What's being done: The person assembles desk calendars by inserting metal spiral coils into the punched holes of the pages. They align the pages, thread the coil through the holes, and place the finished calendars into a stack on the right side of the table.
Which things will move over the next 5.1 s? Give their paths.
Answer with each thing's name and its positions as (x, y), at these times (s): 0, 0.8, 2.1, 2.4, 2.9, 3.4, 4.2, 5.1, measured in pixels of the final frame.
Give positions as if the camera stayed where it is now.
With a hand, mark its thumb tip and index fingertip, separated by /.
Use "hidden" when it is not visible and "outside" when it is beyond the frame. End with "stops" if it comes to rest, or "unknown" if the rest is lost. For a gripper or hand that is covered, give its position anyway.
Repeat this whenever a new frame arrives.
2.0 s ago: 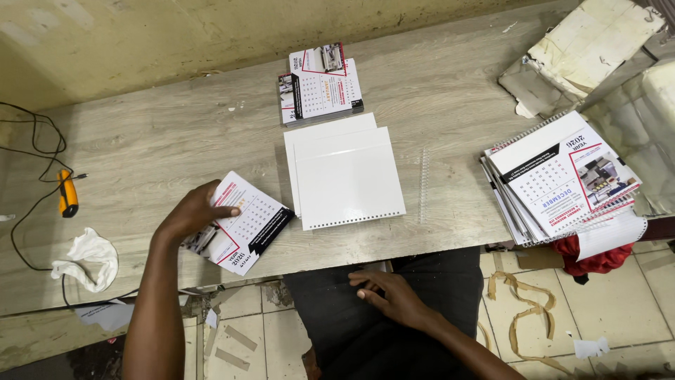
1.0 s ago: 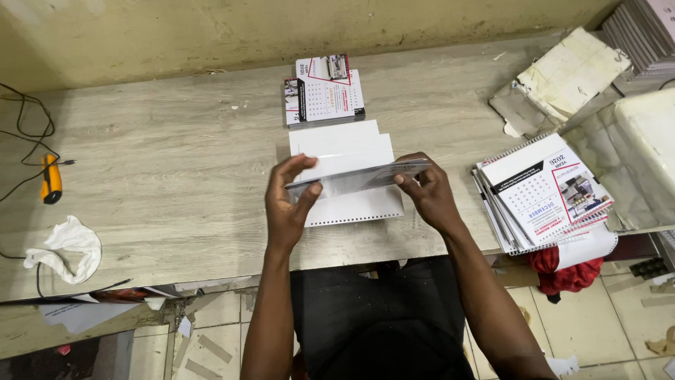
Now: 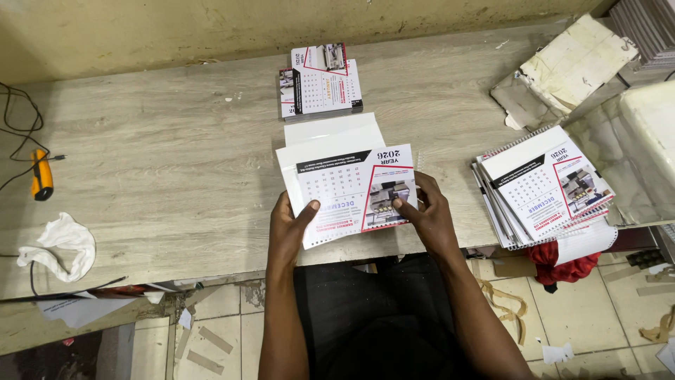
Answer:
desk calendar page set: (356, 196) (349, 164) (351, 193) (359, 193) (359, 193) (352, 189) stops
white calendar backing board: (335, 182) (349, 150) (349, 180) (349, 171) (349, 171) (351, 178) stops
metal spiral coil: (419, 169) hidden (414, 193) (424, 209) (440, 183) (417, 187) (410, 187) (392, 237)
left hand: (319, 202)/(308, 186) (322, 175)/(307, 161) (304, 222)/(329, 234) (339, 250)/(358, 254) (327, 245)/(337, 248) (303, 232)/(297, 228) (307, 234)/(301, 224) (391, 271)/(387, 252)
right hand: (394, 202)/(404, 176) (380, 171)/(381, 149) (430, 236)/(418, 211) (436, 234)/(429, 227) (446, 200)/(438, 191) (405, 214)/(412, 198) (405, 219)/(408, 206) (390, 251)/(404, 245)

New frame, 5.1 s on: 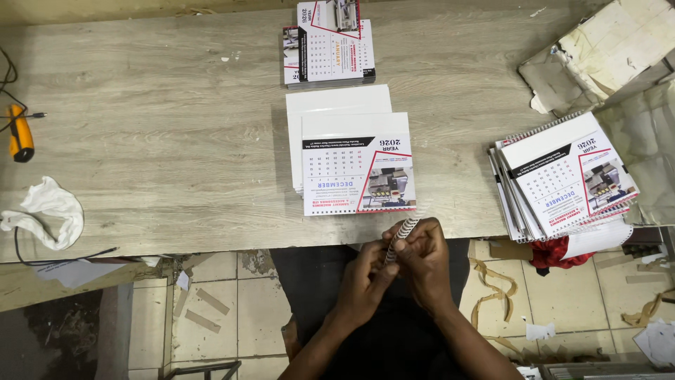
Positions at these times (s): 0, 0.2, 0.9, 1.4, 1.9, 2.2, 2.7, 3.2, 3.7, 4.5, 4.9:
desk calendar page set: (358, 174) (358, 174) (357, 177) (356, 177) (357, 175) (356, 174) (356, 172) (361, 173) (368, 177) (642, 196) (568, 165)
white calendar backing board: (356, 161) (356, 161) (355, 163) (355, 163) (356, 161) (355, 160) (355, 159) (359, 161) (364, 165) (633, 210) (597, 193)
metal spiral coil: (402, 234) (380, 256) (329, 218) (330, 219) (362, 214) (363, 213) (361, 210) (368, 211) (377, 217) (660, 167) (542, 134)
left hand: (396, 266)/(392, 243) (384, 262)/(387, 257) (322, 235)/(324, 221) (319, 218)/(323, 212) (317, 213)/(322, 214) (319, 211)/(322, 211) (320, 202)/(325, 221) (330, 209)/(331, 213) (344, 216)/(350, 235) (371, 229)/(379, 240) (355, 234)/(365, 244)
right hand: (396, 243)/(412, 238) (408, 250)/(431, 248) (340, 220)/(329, 211) (340, 219)/(329, 212) (326, 247)/(329, 239) (340, 209)/(339, 222) (369, 208)/(360, 222) (403, 200)/(398, 207) (376, 209)/(371, 225) outside/(668, 157) (562, 120)/(542, 101)

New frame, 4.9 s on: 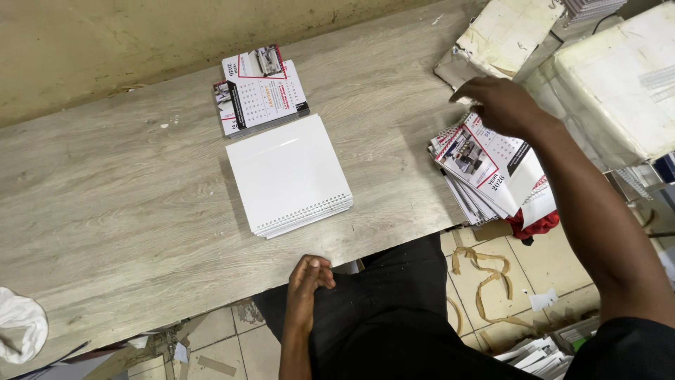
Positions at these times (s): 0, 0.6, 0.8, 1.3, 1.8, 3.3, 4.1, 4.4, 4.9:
bunch of metal spiral coils: hidden (665, 85) (649, 86) (556, 47) (368, 112) (398, 110) stops
stack of printed calendar pages: (260, 95) (260, 95) (260, 95) (260, 95) (260, 95) (253, 88) (254, 88) (254, 84) (147, 157)
left hand: (317, 260)/(330, 267) (317, 261)/(330, 266) (321, 261)/(333, 267) (310, 265)/(322, 271) (268, 289)/(282, 290) (227, 99)/(217, 108) (232, 93)/(222, 101) (228, 92)/(217, 102) (121, 186)/(112, 192)
right hand: (474, 109)/(453, 97) outside (656, 99)/(658, 68) (536, 60)/(527, 46) (382, 111)/(365, 103) (282, 91)/(293, 88) (284, 92)/(290, 93) (287, 89)/(291, 91) (183, 158)/(206, 140)

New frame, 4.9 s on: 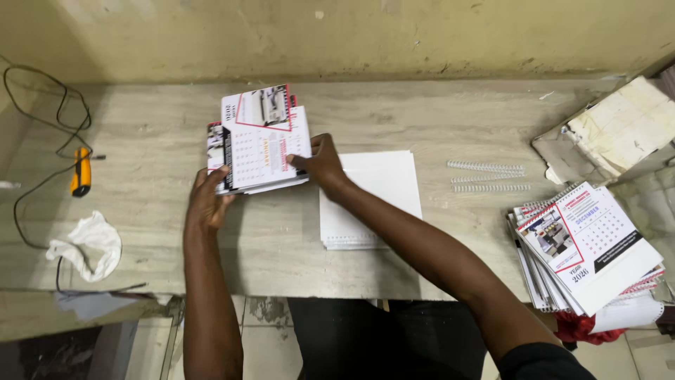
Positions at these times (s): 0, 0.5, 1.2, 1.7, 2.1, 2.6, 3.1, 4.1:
stack of printed calendar pages: (258, 146) (238, 220) (244, 218) stops
desk calendar page set: hidden (235, 216) (238, 217) (232, 233) (228, 270) (344, 291) (358, 307) (440, 239)
left hand: (231, 164)/(220, 166) (210, 239)/(199, 240) (189, 238)/(179, 237) (185, 290)/(211, 269) (211, 293)/(209, 273) (313, 305)/(323, 294) (341, 300)/(353, 274) (348, 244)/(355, 230)
right hand: (287, 156)/(308, 145) (265, 257)/(287, 219) (263, 253)/(259, 240) (272, 248)/(255, 241) (299, 301)/(288, 281) (386, 293)/(410, 272) (428, 286)/(411, 262) (472, 267)/(477, 254)

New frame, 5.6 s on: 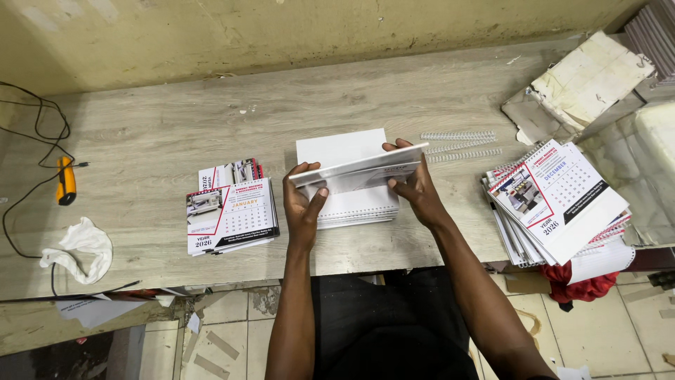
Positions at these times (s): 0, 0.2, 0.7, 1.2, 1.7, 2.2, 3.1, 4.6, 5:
metal spiral coil: (465, 155) (465, 155) (465, 155) (465, 155) (449, 162) (456, 175) (384, 269) (359, 241) (364, 242)
desk calendar page set: (359, 177) (354, 176) (354, 179) (360, 204) stops
white calendar backing board: (359, 166) (354, 160) (352, 163) (359, 190) stops
left hand: (325, 188)/(305, 164) (325, 187)/(315, 168) (318, 199)/(309, 181) (325, 240)/(334, 242) (322, 240)/(332, 244) (349, 273)/(364, 275) (383, 270)/(386, 263) (325, 244)/(330, 246) (326, 243)/(330, 248)
right hand: (389, 181)/(400, 142) (392, 181)/(391, 164) (395, 184)/(396, 169) (400, 201)/(395, 198) (465, 169)/(462, 161) (464, 177)/(459, 167) (390, 281)/(388, 266) (351, 264)/(345, 256) (357, 242)/(356, 249)

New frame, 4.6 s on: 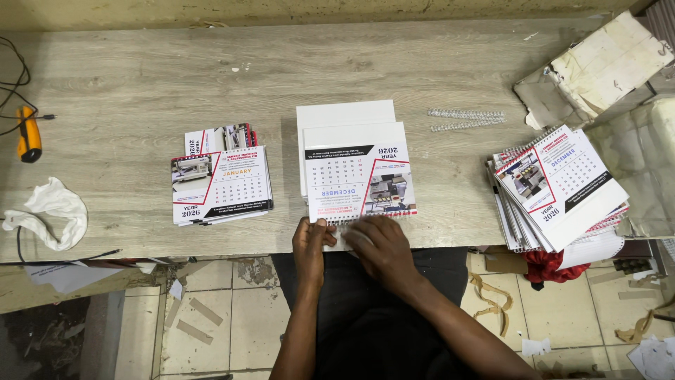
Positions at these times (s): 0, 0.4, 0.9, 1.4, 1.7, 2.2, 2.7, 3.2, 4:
metal spiral coil: (359, 220) (363, 220) (364, 218) (365, 221) (377, 222) (540, 230) (605, 225) (595, 225) (595, 225)
desk calendar page set: (360, 182) (360, 182) (359, 181) (361, 184) (367, 188) (508, 189) (575, 197) stops
white calendar backing board: (359, 169) (360, 169) (359, 168) (360, 171) (366, 175) (493, 175) (563, 183) stops
left hand: (322, 220)/(326, 222) (323, 220)/(326, 225) (321, 212)/(323, 230) (327, 215)/(331, 224) (336, 217)/(342, 234) (377, 251)/(385, 258) (384, 249)/(389, 256) (360, 241)/(367, 247) (333, 241)/(342, 245)
right hand: (349, 243)/(343, 235) (356, 220)/(353, 227) (390, 210)/(383, 221) (397, 207)/(392, 220) (379, 208)/(372, 225) (548, 207)/(545, 192) (615, 210)/(610, 218) (410, 206)/(413, 191) (371, 194)/(369, 176)

